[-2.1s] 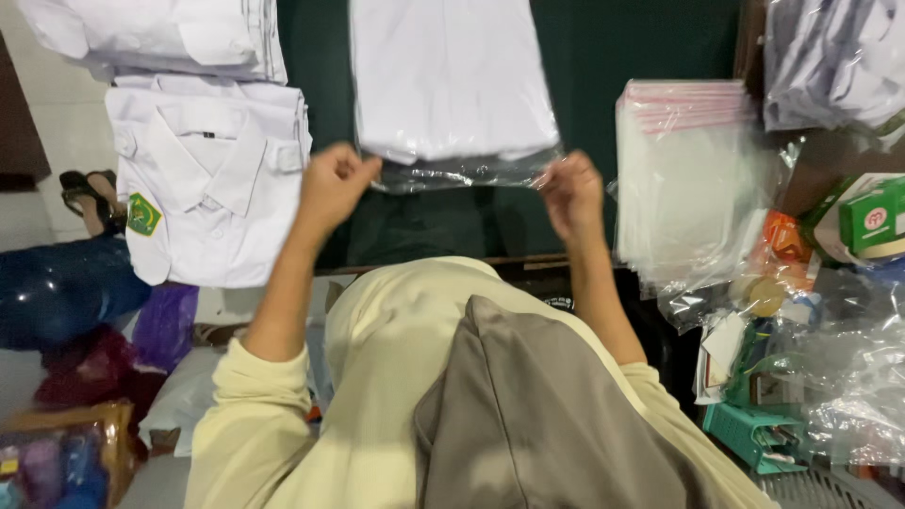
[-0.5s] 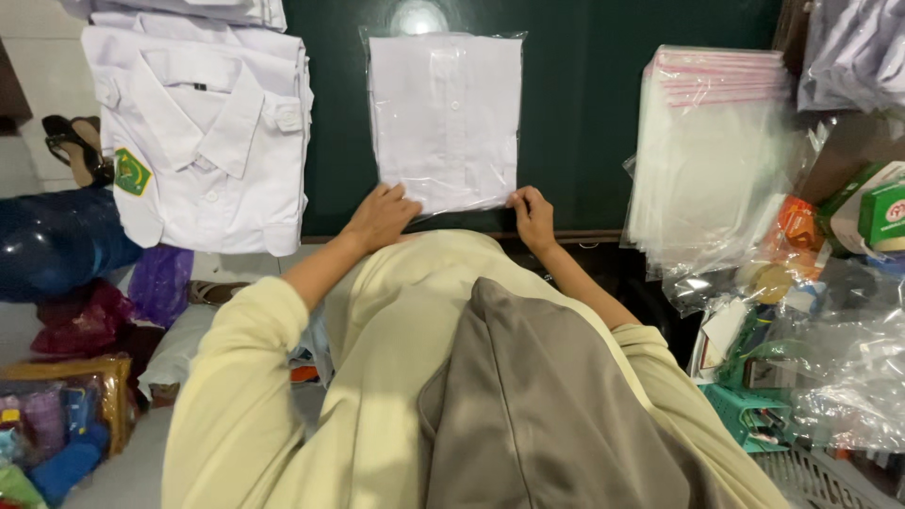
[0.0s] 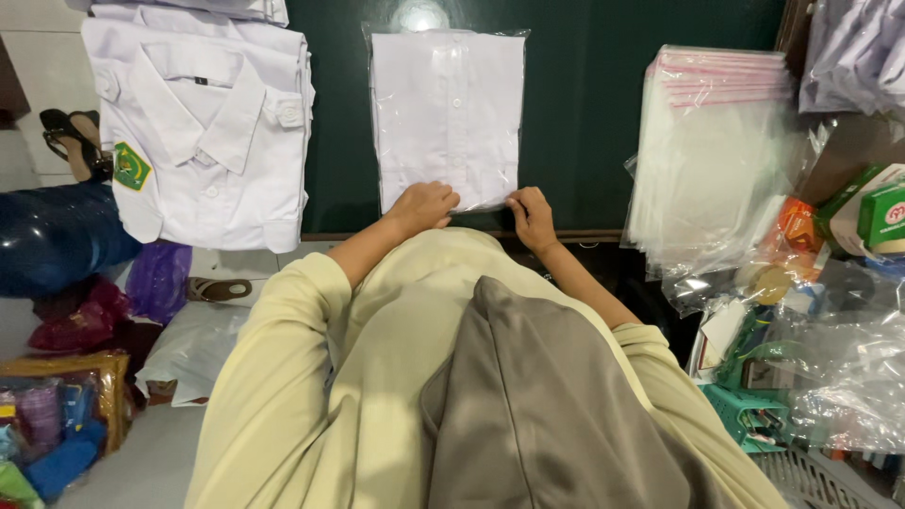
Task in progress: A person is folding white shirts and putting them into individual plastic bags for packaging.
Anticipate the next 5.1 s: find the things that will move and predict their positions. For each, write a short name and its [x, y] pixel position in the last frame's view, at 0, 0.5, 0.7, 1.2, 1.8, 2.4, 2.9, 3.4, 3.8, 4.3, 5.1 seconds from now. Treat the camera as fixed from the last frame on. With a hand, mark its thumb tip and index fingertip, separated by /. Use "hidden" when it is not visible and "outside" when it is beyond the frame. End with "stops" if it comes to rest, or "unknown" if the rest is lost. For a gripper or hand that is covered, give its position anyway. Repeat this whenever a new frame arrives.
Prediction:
white shirt packed in clear bag: [447, 120] [446, 119] [446, 117] [444, 112] [445, 119] [448, 117] [448, 107] [451, 103] [451, 72] outside [739, 42]
left hand: [454, 228]/[457, 209] [461, 206]/[457, 203] [468, 202]/[458, 197] [458, 199]/[452, 195] [406, 218]/[390, 213] [415, 217]/[446, 212] [396, 218]/[430, 205] [405, 206]/[425, 190] [322, 35]/[355, 36] [379, 182]/[395, 186] [273, 261]/[279, 255]
right hand: [507, 201]/[507, 208] [515, 191]/[513, 201] [511, 189]/[516, 191] [456, 223]/[445, 195] [475, 217]/[476, 179] [477, 216]/[477, 177] [442, 221]/[423, 196] [497, 194]/[483, 171] [544, 99]/[529, 103] [751, 40]/[771, 18] [845, 58]/[832, 63]

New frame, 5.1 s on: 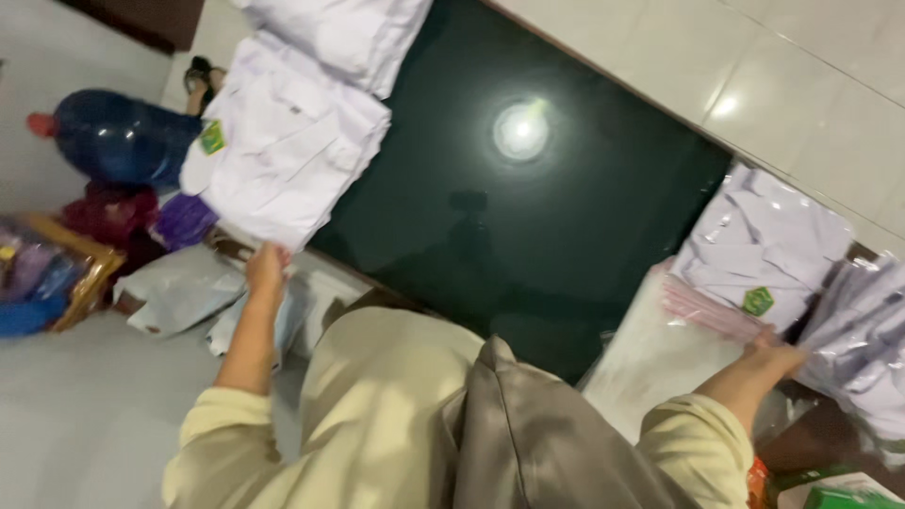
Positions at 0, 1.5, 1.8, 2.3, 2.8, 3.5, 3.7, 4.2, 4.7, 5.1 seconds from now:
folded white shirt with green badge: [287, 144] [501, 265] [501, 265] [501, 265] [501, 265] [501, 265] [501, 265] [501, 265] [502, 265] [506, 276]
clear plastic bag: hidden [662, 406] [681, 397] [679, 407] [560, 310] [422, 221] [416, 219] [430, 209] [411, 193] [409, 199]
left hand: [277, 255]/[284, 253] [389, 281]/[385, 275] [385, 267]/[380, 261] [382, 263]/[378, 258] [433, 266]/[444, 264] [386, 263]/[366, 219] [410, 325]/[432, 269] [403, 300]/[432, 289] [391, 262]/[407, 245] [390, 284]/[391, 253]
right hand: [826, 348]/[819, 346] [552, 312]/[565, 307] [622, 409]/[635, 412] [642, 427]/[642, 433] [525, 320]/[523, 326] [418, 310]/[431, 286] [424, 292]/[424, 283] [462, 295]/[461, 304] [514, 289]/[567, 311] [509, 292]/[533, 296]

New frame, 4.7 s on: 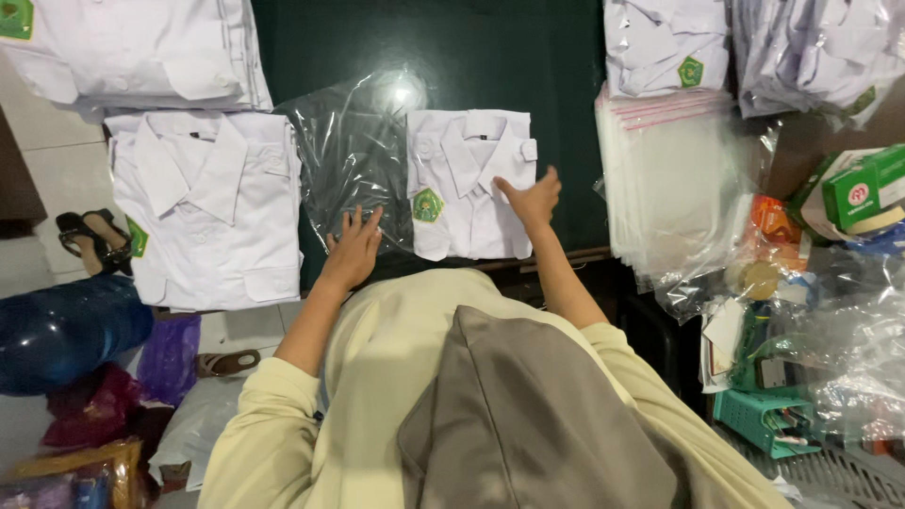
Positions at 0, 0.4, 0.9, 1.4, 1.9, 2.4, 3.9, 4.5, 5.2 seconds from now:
folded white shirt with green badge: [471, 184] [481, 192] [513, 195] [514, 203] [519, 199] [511, 200] [574, 215] [516, 233] [494, 183]
clear plastic bag: [353, 163] [355, 172] [380, 171] [380, 171] [380, 171] [380, 171] [438, 154] [423, 156] [482, 131]
left hand: [380, 239]/[382, 218] [393, 259]/[373, 237] [490, 219]/[456, 211] [491, 222]/[469, 222] [509, 206]/[482, 202] [515, 215]/[495, 213] [426, 201]/[437, 186] [457, 213]/[461, 187] [527, 264]/[546, 241]
right hand: [498, 187]/[552, 175] [496, 195]/[516, 185] [525, 207]/[566, 174] [525, 211]/[553, 185] [531, 213]/[562, 184] [491, 240]/[531, 204] [577, 226]/[568, 212] [521, 259]/[523, 246] [500, 227]/[506, 212]

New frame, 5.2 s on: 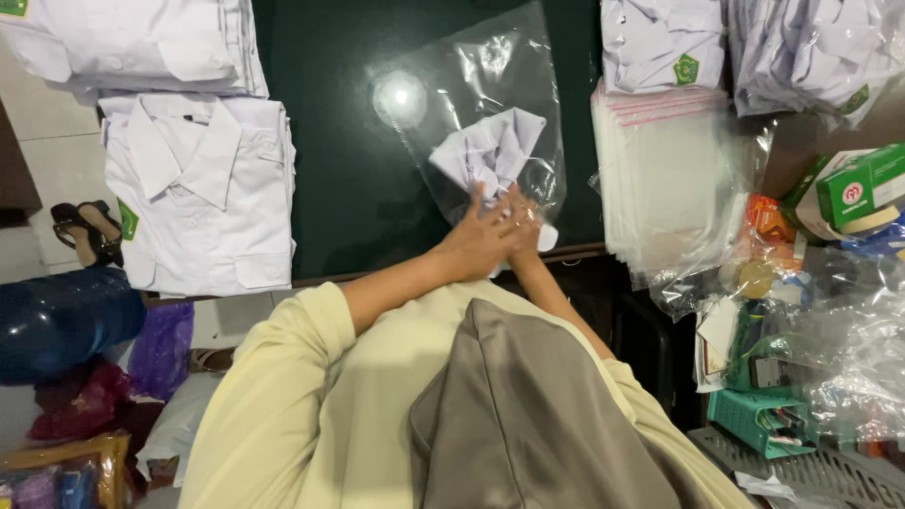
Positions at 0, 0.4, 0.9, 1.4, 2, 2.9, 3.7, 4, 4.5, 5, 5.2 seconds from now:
folded white shirt with green badge: [492, 177] [493, 176] [542, 153] [598, 154] [633, 155] [523, 152] [488, 178] [485, 176] [480, 174] [481, 155] [482, 127]
clear plastic bag: [481, 120] [518, 141] [552, 135] [621, 150] [628, 154] [530, 161] [489, 173] [486, 174] [482, 178] [481, 158] [484, 133]
left hand: [523, 254]/[542, 231] [533, 278]/[556, 249] [550, 269]/[561, 218] [540, 271]/[553, 220] [491, 238]/[510, 200] [438, 198]/[443, 206] [468, 215]/[459, 217] [475, 225]/[454, 219] [456, 243]/[437, 224] [464, 234]/[451, 231] [499, 223]/[484, 213]
right hand: [497, 219]/[504, 204] [508, 204]/[515, 190] [547, 185]/[552, 175] [607, 190]/[585, 169] [572, 227]/[576, 216] [512, 159]/[529, 148] [523, 187]/[541, 160] [479, 217]/[498, 182] [471, 248]/[460, 223] [457, 256]/[472, 201] [472, 211]/[471, 191]

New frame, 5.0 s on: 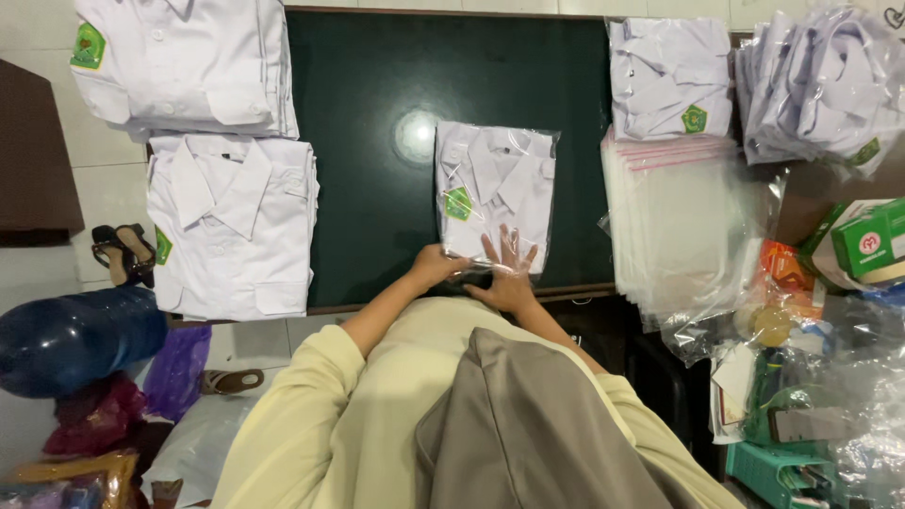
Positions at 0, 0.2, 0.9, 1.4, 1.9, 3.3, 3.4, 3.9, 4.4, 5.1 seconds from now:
folded white shirt with green badge: [495, 195] [496, 170] [451, 184] [453, 200] [458, 213] [428, 203] stops
clear plastic bag: [495, 198] [497, 175] [454, 193] [454, 206] [460, 214] [428, 212] [428, 214] [426, 210] [428, 210] [432, 200]
left hand: [476, 270]/[464, 266] [509, 261]/[495, 250] [433, 255]/[405, 255] [432, 255]/[419, 256] [397, 185]/[392, 196] [387, 308]/[390, 305] [386, 309]/[387, 307] [388, 306]/[384, 305] [386, 307]/[385, 307] [380, 268]/[379, 271]
right hand: [468, 291]/[484, 239] [484, 248]/[483, 229] [541, 238]/[557, 240] [536, 255]/[545, 260] [558, 199]/[569, 210] [494, 284]/[482, 281] [489, 284]/[484, 283] [495, 285]/[489, 284] [495, 289]/[492, 292] [499, 254]/[497, 254]

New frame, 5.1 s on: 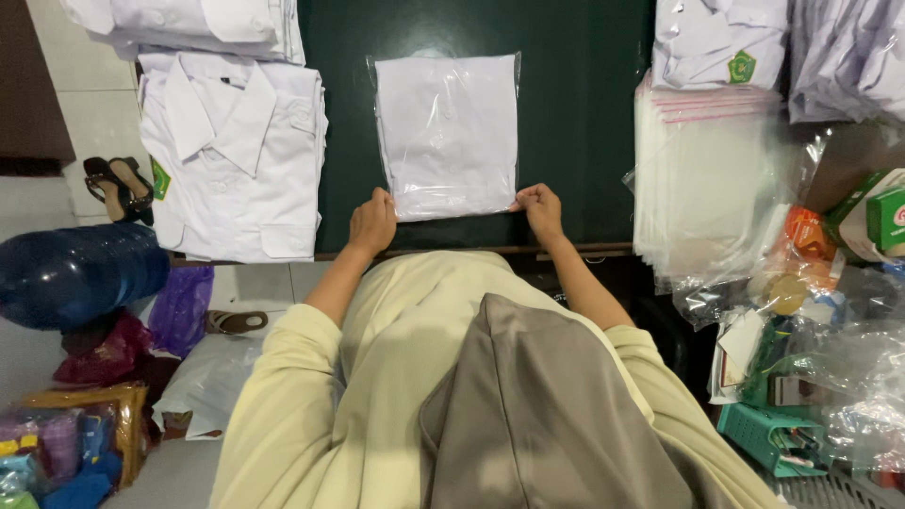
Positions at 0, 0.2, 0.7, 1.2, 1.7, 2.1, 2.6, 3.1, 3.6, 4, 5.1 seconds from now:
folded white shirt with green badge: [448, 137] [451, 133] [451, 130] [449, 128] [445, 128] [445, 128] [455, 127] [470, 113] outside [742, 8] outside
clear plastic bag: [448, 137] [451, 133] [451, 130] [449, 128] [445, 128] [445, 128] [455, 127] [470, 113] outside [742, 8] outside
left hand: [390, 209]/[389, 212] [392, 205]/[389, 209] [430, 211]/[452, 202] [424, 214]/[450, 206] [395, 217]/[432, 204] [387, 231]/[417, 202] [412, 218]/[428, 197] [431, 175]/[436, 159] [387, 198]/[381, 182] [374, 247]/[371, 238] [261, 240]/[251, 270]
right hand: [517, 201]/[515, 200] [515, 202]/[513, 199] [518, 199]/[520, 194] [454, 217]/[448, 185] [465, 217]/[462, 176] [485, 214]/[484, 172] [448, 245]/[445, 198] [489, 185]/[483, 164] outside [812, 28]/[820, 33] [600, 79]/[593, 66]

